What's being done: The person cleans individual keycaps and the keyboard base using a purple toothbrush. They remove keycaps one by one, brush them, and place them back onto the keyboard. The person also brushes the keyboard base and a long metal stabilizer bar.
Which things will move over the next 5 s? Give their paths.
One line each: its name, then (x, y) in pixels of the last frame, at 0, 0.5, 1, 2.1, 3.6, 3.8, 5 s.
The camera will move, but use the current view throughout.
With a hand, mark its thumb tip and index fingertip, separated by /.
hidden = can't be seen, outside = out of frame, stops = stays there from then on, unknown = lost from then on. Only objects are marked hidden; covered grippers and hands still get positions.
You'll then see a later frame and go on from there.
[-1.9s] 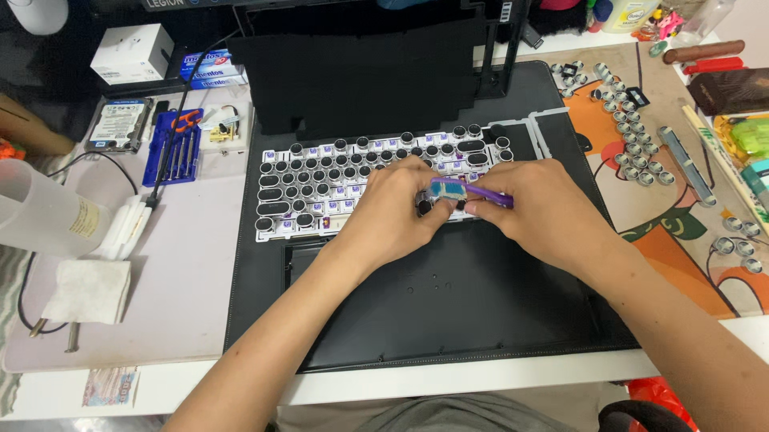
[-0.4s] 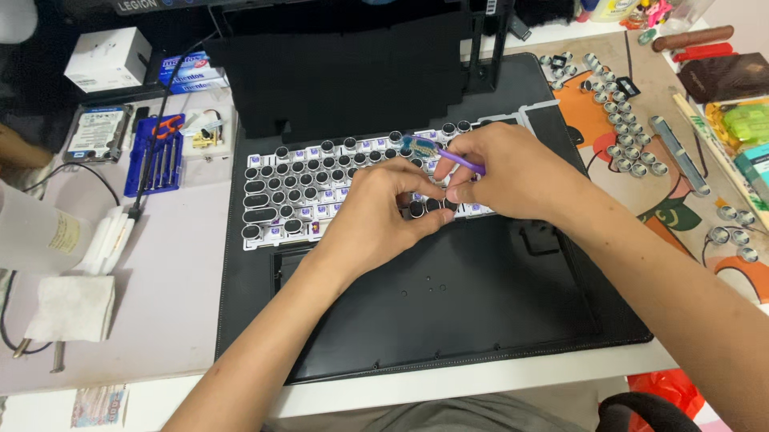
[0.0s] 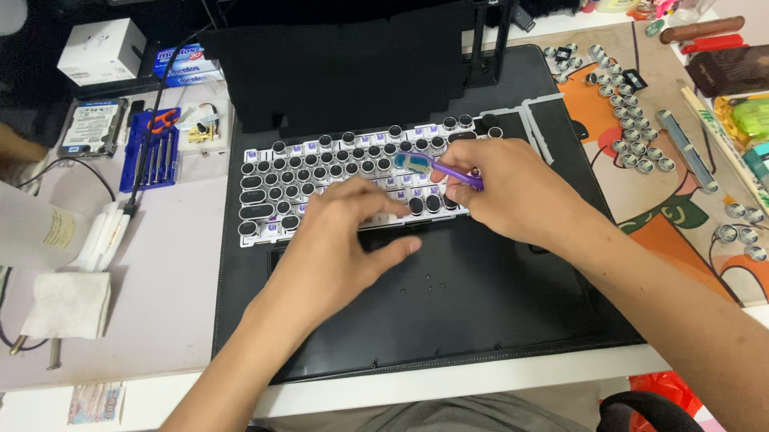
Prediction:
purple toothbrush: (466, 179) (486, 190) (498, 178) (503, 198) (498, 275) (487, 289) (477, 290)
left hand: (407, 249)/(408, 215) (410, 264)/(411, 241) (404, 241)/(403, 224) (421, 188)/(432, 159) (449, 214)/(461, 174) (450, 215)/(469, 170) (458, 209)/(463, 192)
right hand: (455, 188)/(445, 184) (456, 200)/(450, 198) (463, 187)/(464, 185) (473, 209)/(450, 169) (491, 293)/(481, 273) (466, 309)/(455, 275) (459, 249)/(479, 210)

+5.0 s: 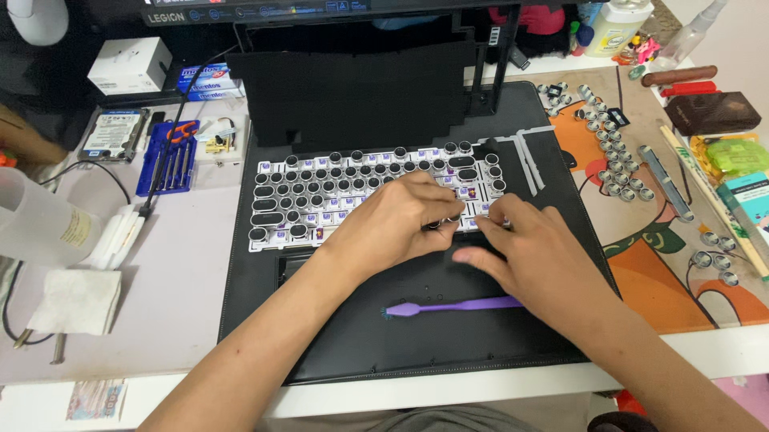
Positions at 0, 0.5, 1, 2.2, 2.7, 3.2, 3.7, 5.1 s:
purple toothbrush: (469, 305) (469, 305) (469, 305) (469, 305) (469, 305) (469, 305) (469, 305) (494, 274)
round black keycap with silver rim: (702, 259) (702, 259) (702, 259) (702, 259) (702, 259) (702, 259) hidden (390, 268)
left hand: (459, 224)/(463, 209) (477, 236)/(464, 204) (406, 223)/(428, 216) (419, 241)/(435, 236) (444, 257)/(447, 225) (450, 264)/(459, 222) (431, 278)/(444, 253) (395, 299)/(375, 276)
right hand: (458, 263)/(477, 227) (463, 216)/(454, 204) (458, 218)/(452, 207) (456, 215)/(451, 209) (520, 185)/(513, 181) (762, 265)/(749, 256) (732, 267)/(706, 278) (471, 293)/(474, 279)

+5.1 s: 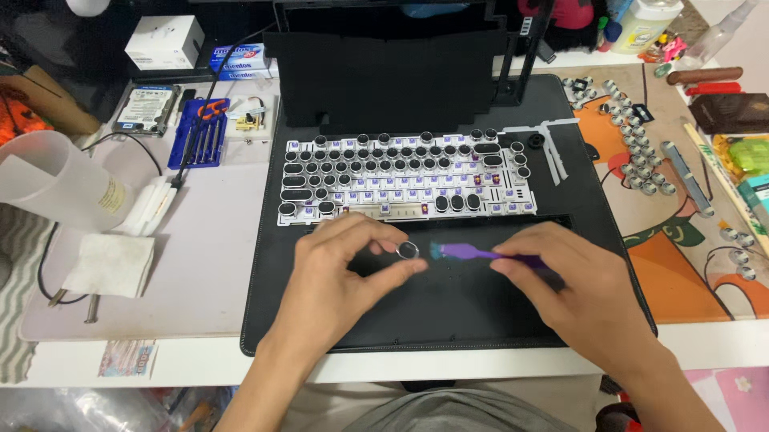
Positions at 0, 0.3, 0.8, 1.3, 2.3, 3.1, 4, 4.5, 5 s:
purple toothbrush: (514, 257) (501, 258) (513, 265) (514, 257) (520, 249) (512, 243) (509, 241) (503, 247) (490, 259)
round black keycap with silver rim: (408, 250) (427, 268) (434, 265) (438, 266) (435, 241) (430, 248) (420, 231) (431, 243) (429, 243)
left hand: (424, 269)/(406, 246) (443, 283)/(427, 262) (442, 289)/(446, 254) (443, 282)/(450, 246) (440, 257)/(453, 231) (438, 260)/(445, 232) (423, 249)/(427, 228) (439, 265)/(424, 233) (452, 271)/(448, 249)
right hand: (497, 267)/(500, 254) (497, 265)/(496, 253) (489, 275)/(490, 260) (491, 262)/(492, 250) (498, 255)/(504, 243) (489, 248)/(491, 239) (491, 244)/(495, 238) (484, 247)/(485, 243) (467, 262)/(469, 256)

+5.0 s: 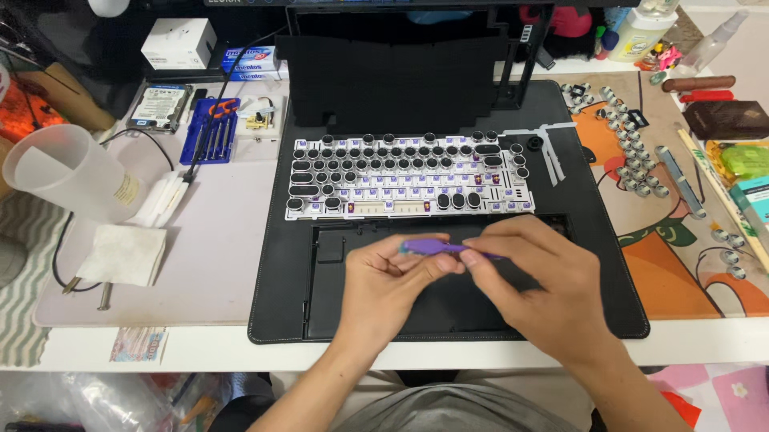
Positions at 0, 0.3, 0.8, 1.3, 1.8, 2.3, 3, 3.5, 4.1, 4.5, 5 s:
purple toothbrush: (490, 253) (497, 247) (507, 234) (507, 243) (514, 234) (516, 231) (508, 241) (504, 239) (509, 240) (544, 210) (523, 221)
round black keycap with silver rim: (430, 241) (429, 241) (428, 241) (433, 244) (437, 247) (437, 239) (429, 236) (437, 248) (444, 256) hidden hidden
left hand: (454, 262)/(450, 242) (437, 251)/(434, 236) (440, 256)/(435, 231) (454, 266)/(448, 236) (450, 265)/(443, 235) (444, 249)/(447, 229) (441, 250)/(429, 231) (453, 267)/(429, 246) (465, 277)/(448, 239) (317, 202)/(324, 181) (316, 211)/(314, 206)
right hand: (468, 252)/(470, 246) (475, 243)/(473, 242) (493, 237)/(497, 232) (480, 249)/(489, 243) (491, 242)/(500, 235) (496, 235)/(502, 228) (489, 238)/(493, 235) (481, 241)/(487, 235) (478, 248)/(488, 239) (534, 201)/(545, 202) (511, 211)/(519, 211)

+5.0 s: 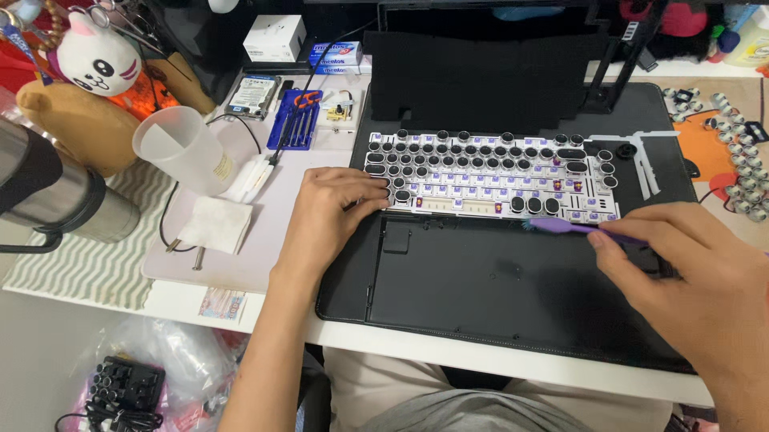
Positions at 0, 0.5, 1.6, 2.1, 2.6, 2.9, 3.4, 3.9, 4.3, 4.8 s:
purple toothbrush: (613, 235) (632, 229) outside outside (621, 265) (627, 270) (597, 241) (576, 258) (566, 262) (556, 275)
long black and silver spacebar keycap: hidden hidden outside outside (542, 238) (565, 242) (517, 264) (494, 251) (494, 246) (487, 242)
left hand: (389, 204)/(388, 198) (389, 206)/(388, 201) (390, 204)/(395, 195) (455, 217)/(462, 206) (483, 235)/(482, 179) (489, 239)/(497, 210) (489, 244)/(513, 230) (476, 224)/(498, 223) (474, 219)/(491, 214) (476, 218)/(493, 208)
right hand: (599, 223)/(609, 224) (617, 222)/(627, 219) outside outside (565, 261)/(540, 259) (566, 271)/(542, 266) (579, 234)/(583, 224) (548, 257)/(556, 259) (539, 260)/(544, 260) (524, 279)/(527, 274)

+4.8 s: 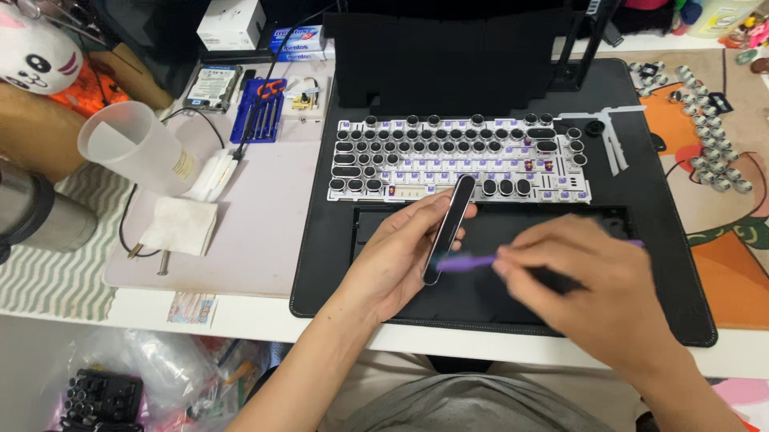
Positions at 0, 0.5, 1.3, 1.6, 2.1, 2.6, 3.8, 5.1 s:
purple toothbrush: (529, 257) (519, 254) (568, 217) (570, 219) (575, 226) (571, 229) (567, 230) (561, 221)
long black and silver spacebar keycap: (448, 229) (446, 222) (471, 254) (473, 255) (467, 248) (464, 246) (461, 232) (474, 233)
left hand: (448, 204)/(465, 192) (440, 198)/(460, 182) (470, 224)/(491, 205) (472, 227)/(492, 207) (466, 223)/(481, 194) (463, 224)/(478, 191) (459, 206)/(470, 177) (465, 207)/(481, 177)
right hand: (497, 263)/(500, 258) (495, 258)/(501, 252) (552, 206)/(556, 210) (552, 214)/(561, 215) (543, 216)/(549, 217) (531, 223)/(543, 222) (525, 232)/(536, 229) (515, 227)/(539, 223)

